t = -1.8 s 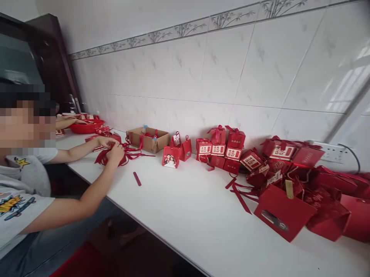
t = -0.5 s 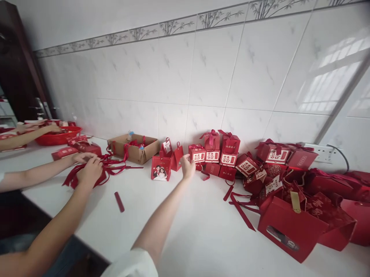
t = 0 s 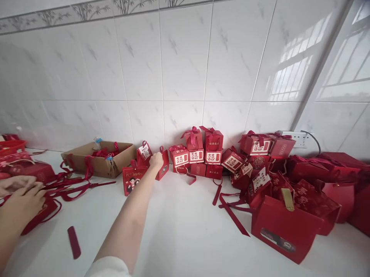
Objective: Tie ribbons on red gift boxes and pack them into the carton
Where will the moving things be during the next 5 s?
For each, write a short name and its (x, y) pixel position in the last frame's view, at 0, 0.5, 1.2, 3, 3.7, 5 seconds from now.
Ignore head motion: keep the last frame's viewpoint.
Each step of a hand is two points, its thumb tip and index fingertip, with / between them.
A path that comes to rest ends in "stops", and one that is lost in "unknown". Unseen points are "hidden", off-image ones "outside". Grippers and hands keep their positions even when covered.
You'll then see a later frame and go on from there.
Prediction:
red gift box with clear window and strap handle: (162, 164) (199, 213) (251, 263) outside outside outside
left hand: (165, 158)/(162, 156) (192, 205)/(191, 208) (247, 227)/(241, 227) (251, 262)/(251, 235) (243, 234)/(240, 232) (251, 242)/(249, 246)

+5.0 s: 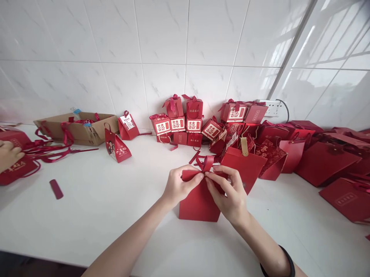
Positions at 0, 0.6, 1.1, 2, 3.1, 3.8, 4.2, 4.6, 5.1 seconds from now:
left hand: (202, 174)/(202, 178) (202, 175)/(201, 178) (202, 173)/(201, 176) (203, 173)/(201, 178) (211, 165)/(212, 161) (203, 173)/(205, 173) (204, 173)/(203, 176) (204, 175)/(204, 176) (208, 179)/(208, 177)
right hand: (210, 178)/(207, 175) (213, 175)/(208, 171) (211, 174)/(210, 168) (209, 173)/(207, 173) (208, 174)/(206, 174) (209, 174)/(206, 174) (207, 168)/(207, 161) (206, 159)/(208, 161) (208, 162)/(208, 163)

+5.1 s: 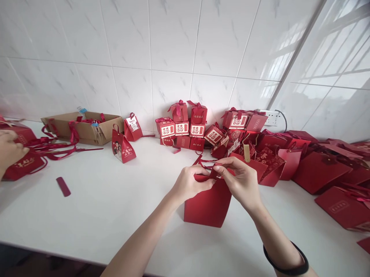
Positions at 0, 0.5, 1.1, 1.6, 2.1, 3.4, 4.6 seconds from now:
red gift box with clear window and strap handle: (207, 202) (207, 201) (207, 203) (201, 208) (199, 209) (202, 205) (203, 205)
left hand: (214, 182)/(215, 180) (215, 181)/(214, 182) (216, 181)/(215, 180) (209, 178)/(210, 186) (210, 183)/(209, 188) (210, 182)/(202, 190) (205, 183)/(204, 185)
right hand: (215, 166)/(216, 167) (214, 166)/(215, 168) (215, 166)/(215, 168) (209, 168)/(209, 170) (208, 168)/(208, 169) (215, 182)/(214, 188) (213, 184)/(213, 180)

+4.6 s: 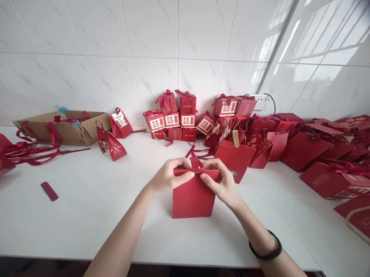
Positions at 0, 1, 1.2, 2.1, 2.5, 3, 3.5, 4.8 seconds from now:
red gift box with clear window and strap handle: (194, 194) (199, 222) (201, 222) (193, 196) (192, 191) (195, 170) (205, 168) hidden
left hand: (194, 173)/(193, 175) (187, 163)/(184, 173) (187, 163)/(187, 175) (188, 158)/(191, 161) (186, 155)/(183, 161) (167, 144)/(178, 146) (187, 153)/(197, 153) unknown
right hand: (202, 173)/(203, 169) (199, 184)/(199, 194) (200, 183)/(202, 194) (204, 172)/(200, 177) (201, 175)/(194, 168) (211, 162)/(199, 166) (218, 157)/(202, 162) unknown

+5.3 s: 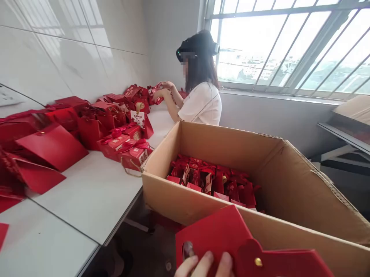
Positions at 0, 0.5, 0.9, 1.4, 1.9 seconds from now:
red gift box with clear window and strap handle: hidden (311, 194) (217, 132) (250, 164) (270, 170)

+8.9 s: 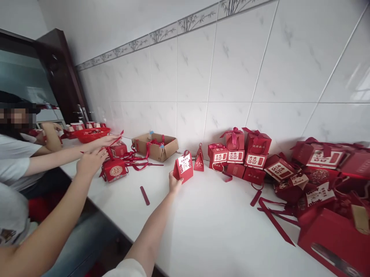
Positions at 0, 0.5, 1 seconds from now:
red gift box with white printed tag: (184, 168) (195, 189) (233, 222)
left hand: (182, 178)/(176, 171) (192, 206)/(185, 192) (223, 243)/(215, 213)

